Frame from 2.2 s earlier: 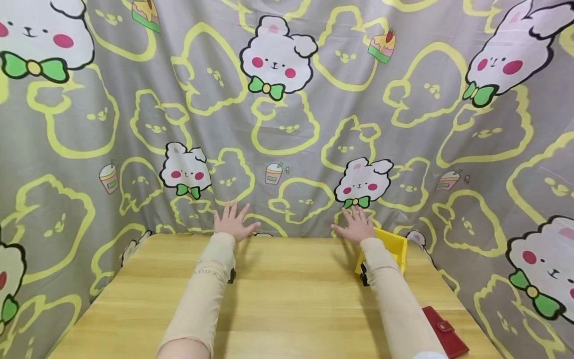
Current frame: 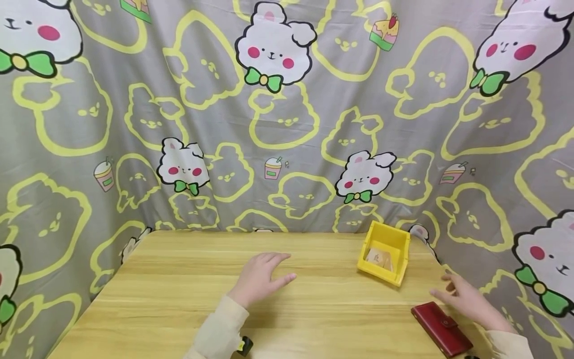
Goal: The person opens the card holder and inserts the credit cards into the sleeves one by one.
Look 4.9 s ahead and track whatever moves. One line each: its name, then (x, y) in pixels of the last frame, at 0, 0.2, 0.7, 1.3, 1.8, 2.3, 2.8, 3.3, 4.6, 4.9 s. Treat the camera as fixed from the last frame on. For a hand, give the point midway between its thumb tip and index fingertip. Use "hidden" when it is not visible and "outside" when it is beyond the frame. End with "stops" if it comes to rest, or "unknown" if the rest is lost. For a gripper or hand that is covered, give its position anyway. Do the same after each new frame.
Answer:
red card holder: (441, 328) (441, 327) (429, 327) (385, 319) (349, 306) (325, 293) (309, 284) (302, 281) (297, 280) (297, 281)
left hand: (293, 266) (294, 275) (292, 280) (289, 273) (291, 268) (292, 271) (291, 278) (289, 278) stops
right hand: (440, 285) (438, 311) (431, 319) (387, 313) (352, 303) (327, 290) (311, 281) (304, 277) (299, 280) (300, 281)

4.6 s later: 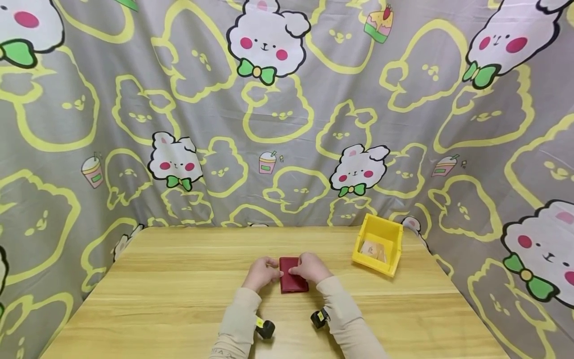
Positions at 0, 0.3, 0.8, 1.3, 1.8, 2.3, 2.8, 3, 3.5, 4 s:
left hand: (280, 272) (280, 272) (281, 272) (282, 273) (281, 274) (281, 275) (281, 275) (281, 274) (293, 279) (295, 290)
right hand: (295, 274) (296, 274) (299, 273) (300, 275) (307, 270) (325, 275) stops

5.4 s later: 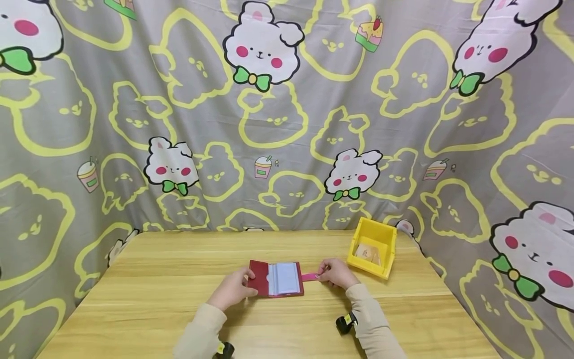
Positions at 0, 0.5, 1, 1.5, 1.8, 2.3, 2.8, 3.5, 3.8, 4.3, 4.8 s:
right hand: (319, 280) (320, 279) (319, 280) (321, 276) (332, 250) (366, 224) (375, 234) (376, 233) (376, 232) (374, 235) (373, 245)

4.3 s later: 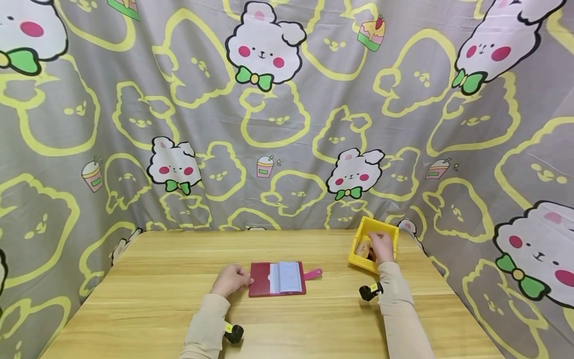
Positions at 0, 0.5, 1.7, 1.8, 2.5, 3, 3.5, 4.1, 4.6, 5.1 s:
beige and orange credit card: (364, 248) (364, 248) (327, 236) (320, 239) (282, 258) (279, 261) (267, 256) (266, 266) (269, 273) (270, 274)
left hand: (249, 284) (249, 285) (248, 284) (248, 284) (268, 267) (271, 268) (261, 264) (258, 272) (261, 280) (262, 282)
right hand: (376, 235) (375, 245) (338, 232) (330, 235) (290, 253) (286, 256) (298, 248) (315, 270) (318, 279) (320, 278)

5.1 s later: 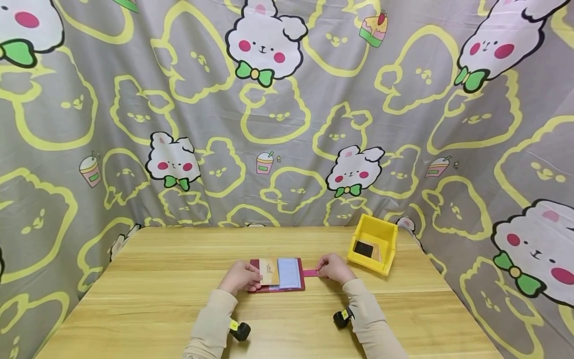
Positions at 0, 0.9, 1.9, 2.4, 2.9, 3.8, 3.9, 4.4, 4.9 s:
beige and orange credit card: (269, 271) (268, 270) (272, 272) (277, 272) (284, 273) (286, 272) (286, 271) (271, 269) (265, 274)
left hand: (261, 279) (261, 278) (265, 279) (270, 280) (276, 279) (286, 283) (285, 283) (273, 284) (253, 287)

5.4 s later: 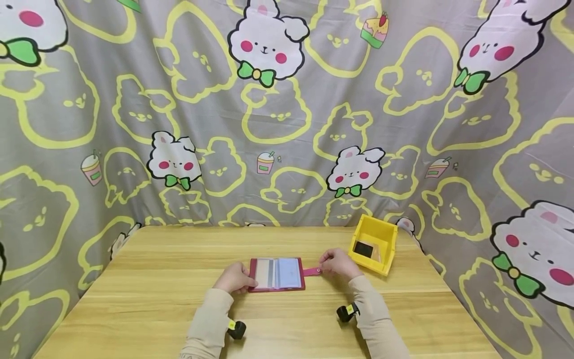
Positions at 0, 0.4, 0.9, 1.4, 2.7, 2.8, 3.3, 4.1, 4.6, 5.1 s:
black credit card: (363, 249) (363, 249) (363, 249) (363, 249) (361, 246) (361, 246) (364, 242) (338, 235) (304, 254) (286, 266)
right hand: (322, 267) (352, 224) (373, 227) (375, 232) (371, 244) (370, 244) (376, 240) (348, 232) (313, 250) (293, 263)

